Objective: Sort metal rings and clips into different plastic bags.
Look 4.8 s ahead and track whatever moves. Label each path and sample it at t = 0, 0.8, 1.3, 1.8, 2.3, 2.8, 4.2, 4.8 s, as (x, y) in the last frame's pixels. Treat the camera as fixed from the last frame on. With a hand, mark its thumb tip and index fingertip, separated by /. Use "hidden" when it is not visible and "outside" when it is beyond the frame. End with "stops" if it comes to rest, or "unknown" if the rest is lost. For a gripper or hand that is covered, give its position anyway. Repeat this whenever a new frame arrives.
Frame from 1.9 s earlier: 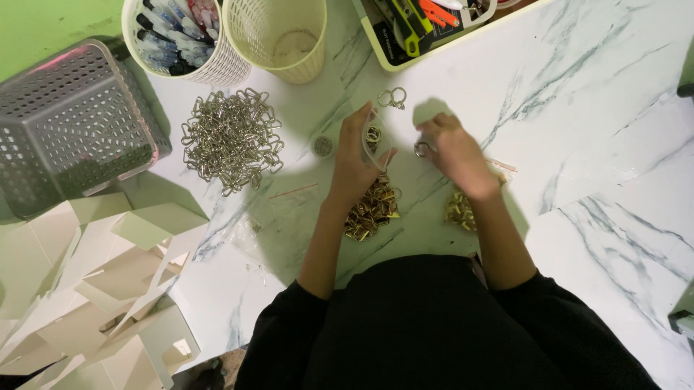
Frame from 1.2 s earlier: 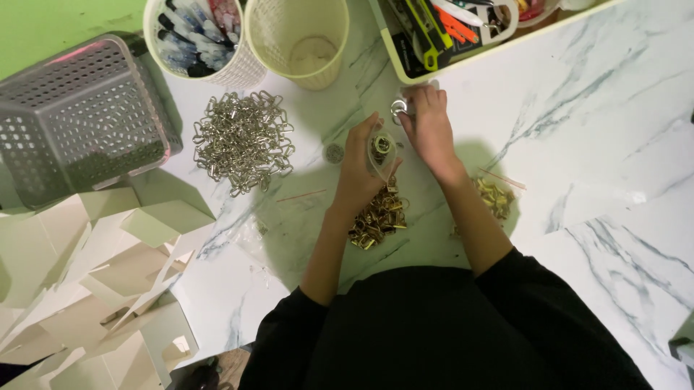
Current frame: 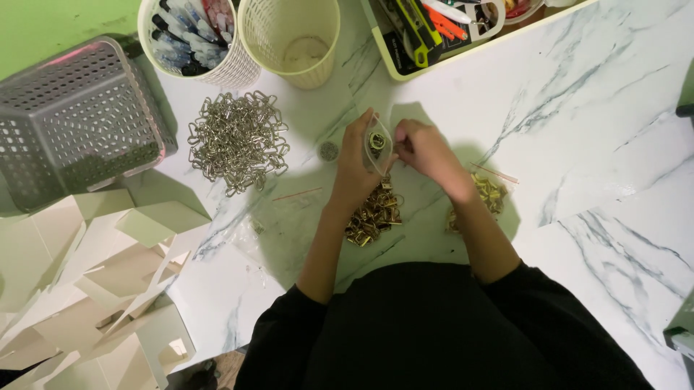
clear zip bag of silver rings: (377, 144) (370, 145) (367, 148) (380, 139) (397, 151) (407, 156) (397, 149) (421, 155)
small bunch of silver rings: (387, 137) (372, 139) hidden hidden hidden hidden hidden hidden
pair of silver rings: (387, 138) (372, 143) hidden hidden hidden hidden hidden hidden
left hand: (397, 159)/(370, 111) (387, 157)/(365, 109) (378, 160)/(346, 111) (370, 142)/(368, 108) (376, 145)/(374, 139) (398, 155)/(394, 148) (377, 145)/(374, 141) (433, 177)/(420, 147)
right hand: (398, 150)/(401, 140) (380, 150)/(383, 139) (382, 140)/(370, 99) (387, 137)/(395, 127) (423, 146)/(423, 139) (419, 154)/(424, 142) (426, 141)/(426, 138) (455, 130)/(451, 124)

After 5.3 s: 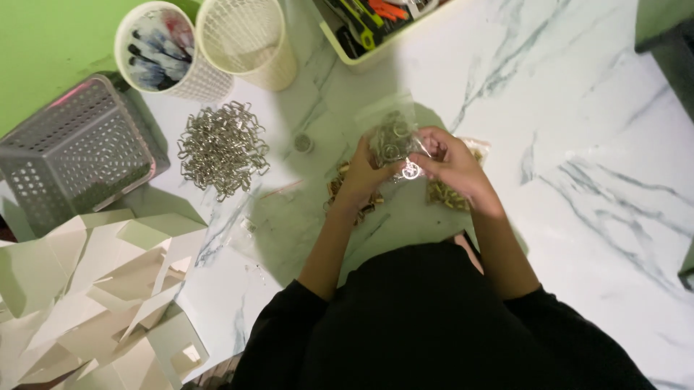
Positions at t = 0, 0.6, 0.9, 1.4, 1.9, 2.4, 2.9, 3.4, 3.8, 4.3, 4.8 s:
clear zip bag of silver rings: (395, 141) (428, 170) (437, 183) (473, 183) (500, 177) (494, 170) (501, 168) stops
clear zip bag with red seal: (273, 224) (273, 224) (273, 224) (273, 224) (273, 224) (273, 224) (273, 224) (273, 224) (272, 194) (281, 204) (284, 205)
left hand: (403, 164)/(386, 129) (427, 177)/(430, 167) (434, 176)/(425, 189) (474, 190)/(475, 180) (490, 185)/(496, 155) (486, 182)/(494, 149) (463, 184)/(465, 152) (318, 203)/(311, 186) (275, 214)/(258, 193) (237, 208)/(236, 198) (272, 202)/(258, 194)
right hand: (412, 159)/(413, 137) (445, 174)/(442, 165) (460, 179)/(453, 187) (502, 189)/(496, 180) (508, 189)/(548, 168) (495, 182)/(512, 153) (473, 188)/(485, 155) (335, 206)/(323, 192) (285, 174)/(270, 158) (285, 193)/(281, 179) (291, 201)/(295, 198)

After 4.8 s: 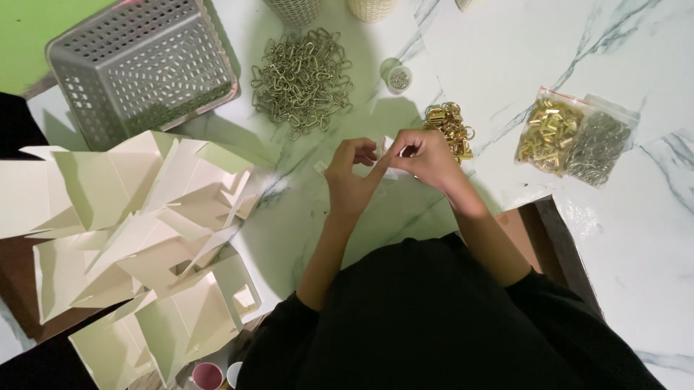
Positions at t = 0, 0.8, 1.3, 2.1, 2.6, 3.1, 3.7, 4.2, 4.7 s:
clear zip bag with red seal: (369, 165) (395, 159) (403, 169) (398, 169) (397, 170) (399, 171) (405, 171) (415, 161) (424, 158)
handful of gold clips: hidden hidden hidden hidden (433, 154) (432, 156) (419, 167) hidden hidden
left hand: (385, 156)/(372, 145) (415, 184)/(388, 117) (423, 196)/(405, 136) (418, 185)/(404, 137) (417, 195)/(398, 137) (417, 197)/(399, 136) (423, 191)/(409, 131) (437, 181)/(413, 123) (444, 177)/(421, 120)
right hand: (388, 161)/(393, 158) (402, 145)/(415, 147) (398, 173)/(406, 148) (402, 178)/(394, 174) (445, 175)/(421, 145) (438, 165)/(432, 154) (417, 183)/(415, 159) (456, 152)/(443, 129) (458, 150)/(450, 136)

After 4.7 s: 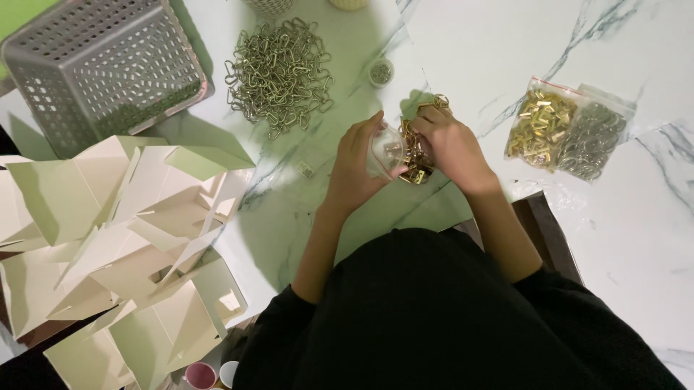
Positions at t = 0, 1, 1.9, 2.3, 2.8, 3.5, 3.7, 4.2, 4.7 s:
handful of gold clips: (416, 132) (382, 149) hidden hidden hidden hidden hidden hidden hidden
handful of gold clips: hidden hidden (409, 148) (430, 122) (405, 130) hidden hidden hidden hidden
handful of gold clips: hidden hidden hidden hidden hidden hidden (408, 156) (403, 132) (388, 155)
right hand: (425, 140)/(416, 125) (392, 168)/(384, 152) (407, 154)/(400, 141) (422, 124)/(421, 115) (405, 135)/(397, 122) (407, 162)/(395, 152) (413, 162)/(396, 143) (408, 150)/(398, 137) (400, 169)/(385, 140)

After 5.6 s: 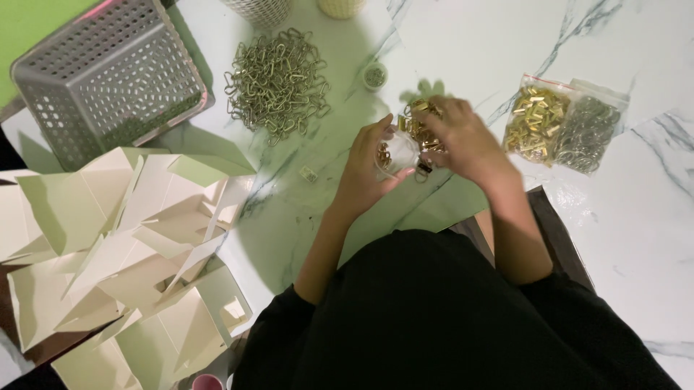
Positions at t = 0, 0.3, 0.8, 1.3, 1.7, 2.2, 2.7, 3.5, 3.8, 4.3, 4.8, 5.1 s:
clear zip bag with red seal: (396, 153) (395, 154) (399, 152) (399, 148) (392, 141) (396, 144) (392, 140) (382, 147) (389, 142) (389, 140) (387, 140) (381, 142)
handful of gold clips: hidden (416, 122) (430, 137) (406, 120) (394, 135) hidden hidden hidden hidden hidden hidden hidden
handful of gold clips: hidden hidden hidden hidden hidden hidden (419, 135) (383, 140) hidden hidden hidden hidden
handful of gold clips: hidden hidden hidden hidden hidden hidden hidden hidden hidden hidden (434, 117) (392, 136)
left hand: (412, 173)/(389, 116) (412, 172)/(391, 117) (413, 168)/(390, 117) (416, 163)/(393, 111) (410, 160)/(390, 105) (413, 161)/(393, 109) (409, 159)/(386, 107) (399, 159)/(384, 106) (405, 157)/(381, 106) stops
right hand: (426, 156)/(414, 113) (418, 152)/(404, 126) (425, 145)/(424, 134) (416, 141)/(413, 127) (410, 156)/(400, 142) (428, 119)/(418, 111) (418, 134)/(408, 118) (391, 154)/(385, 143) (425, 133)/(414, 106) (410, 149)/(409, 132) (429, 124)/(420, 112) (405, 144)/(394, 127)

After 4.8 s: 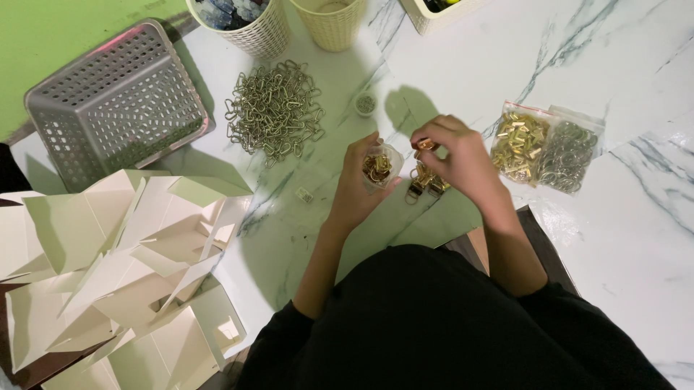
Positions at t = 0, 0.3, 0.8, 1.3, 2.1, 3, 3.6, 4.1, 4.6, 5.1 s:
clear zip bag with red seal: (382, 166) (376, 168) (368, 165) (376, 168) (386, 170) (377, 173) (390, 168) stops
handful of gold clips: (426, 145) (386, 162) hidden hidden hidden hidden hidden hidden hidden hidden
handful of gold clips: hidden hidden hidden hidden (424, 164) (383, 175) hidden hidden hidden hidden
handful of gold clips: hidden hidden hidden hidden hidden hidden (417, 184) (417, 181) (423, 155) (397, 176)
left hand: (398, 182)/(374, 133) (396, 179)/(374, 131) (382, 178)/(362, 137) (387, 181)/(370, 135) (398, 182)/(384, 134) (399, 193)/(369, 135) (404, 178)/(379, 131) (408, 182)/(386, 132) (405, 183)/(382, 134) (411, 186)/(385, 134)
right hand: (422, 152)/(413, 140) (398, 169)/(387, 154) (402, 138)/(394, 132) (404, 157)/(399, 147) (414, 165)/(409, 159) (387, 205)/(385, 198) (434, 194)/(425, 150) (414, 188)/(408, 173) (421, 166)/(422, 157) (410, 183)/(404, 166)

